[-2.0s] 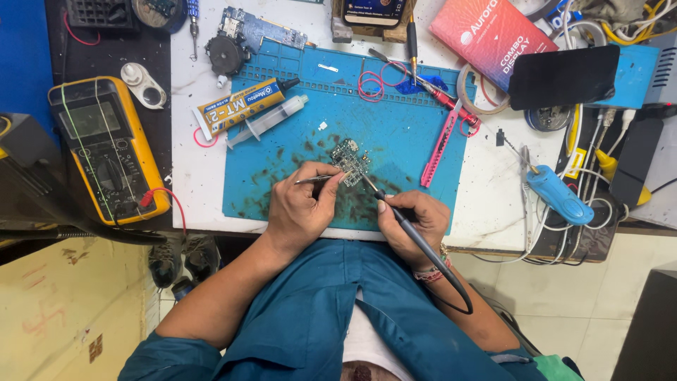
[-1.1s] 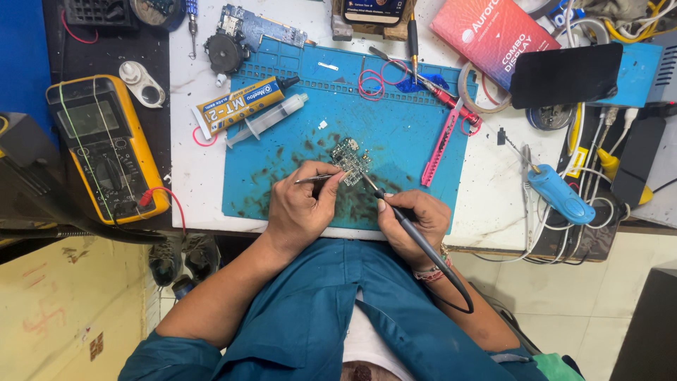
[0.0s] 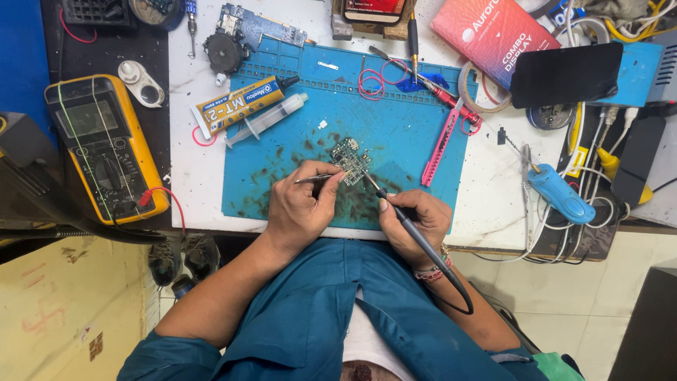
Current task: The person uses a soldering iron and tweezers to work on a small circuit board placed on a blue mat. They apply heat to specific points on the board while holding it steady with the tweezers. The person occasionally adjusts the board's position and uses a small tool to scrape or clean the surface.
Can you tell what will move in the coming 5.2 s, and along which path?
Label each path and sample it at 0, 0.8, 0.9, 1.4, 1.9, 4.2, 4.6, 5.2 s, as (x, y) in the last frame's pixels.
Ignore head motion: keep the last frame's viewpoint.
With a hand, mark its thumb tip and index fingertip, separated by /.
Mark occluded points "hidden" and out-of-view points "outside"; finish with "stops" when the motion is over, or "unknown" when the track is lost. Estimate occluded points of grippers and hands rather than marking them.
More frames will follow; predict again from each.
grey soldering iron: (410, 229) (410, 228) (410, 228) (410, 228) (410, 228) hidden hidden outside
metal tweezers: (318, 178) (318, 178) (318, 177) (318, 177) (318, 177) (216, 271) (260, 211) (290, 183)
left hand: (339, 174)/(334, 172) (339, 173)/(335, 171) (340, 173)/(335, 171) (340, 173)/(334, 171) (339, 173)/(334, 171) (240, 257)/(228, 251) (284, 209)/(277, 198) (314, 180)/(308, 174)

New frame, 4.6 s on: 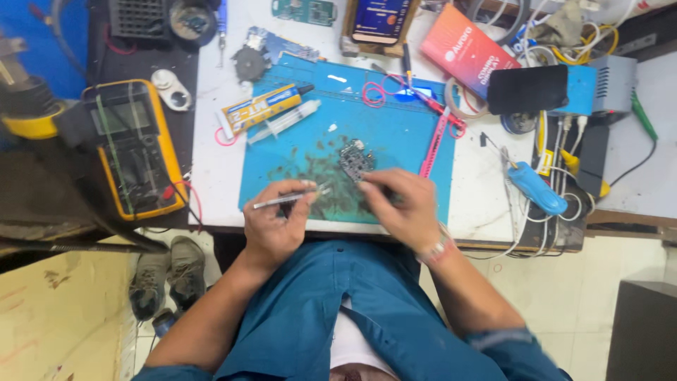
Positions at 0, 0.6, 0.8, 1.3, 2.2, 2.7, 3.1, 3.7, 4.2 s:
metal tweezers: (288, 198) (317, 174) (320, 172) (330, 169) (331, 167) (331, 167) (333, 168) (316, 127) (275, 138)
metal scraper blade: (508, 185) (506, 178) (477, 197) (370, 175) (364, 168) (361, 164) (368, 175) (369, 167) (364, 164)
left hand: (311, 194)/(305, 185) (334, 172)/(328, 167) (337, 172)/(329, 167) (346, 172)/(341, 169) (347, 171)/(340, 171) (346, 171)/(339, 171) (345, 167)/(338, 166) (316, 141)/(294, 140) (356, 183)/(349, 145)
right hand: (365, 186)/(365, 177) (501, 190)/(510, 183) (469, 191)/(470, 179) (383, 201)/(379, 184) (378, 191)/(367, 173) (378, 190)/(365, 170) (378, 186)/(367, 171) (378, 186)/(374, 174) (378, 186)/(369, 170)

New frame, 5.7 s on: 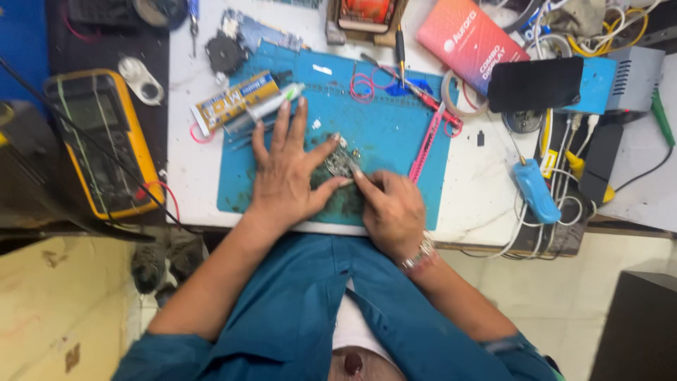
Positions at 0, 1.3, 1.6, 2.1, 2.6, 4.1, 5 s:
metal scraper blade: (352, 166) (348, 160) (347, 161) (355, 166) (352, 162) (350, 160) (387, 59)
right hand: (369, 192)/(352, 169) (370, 190)/(354, 169) (369, 192)/(356, 171) (369, 188)/(354, 167) (367, 187)/(353, 169) (368, 187)/(353, 165) (397, 94)/(392, 71)

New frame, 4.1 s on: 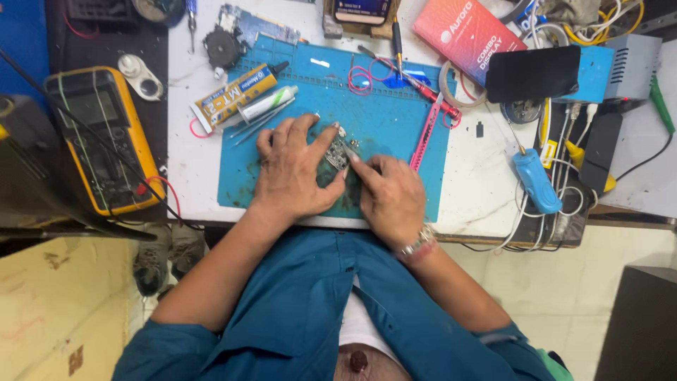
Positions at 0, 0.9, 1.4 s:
metal scraper blade: (350, 155) (384, 51) hidden
right hand: (369, 181)/(353, 159) (395, 86)/(389, 63) (357, 59)/(375, 14)

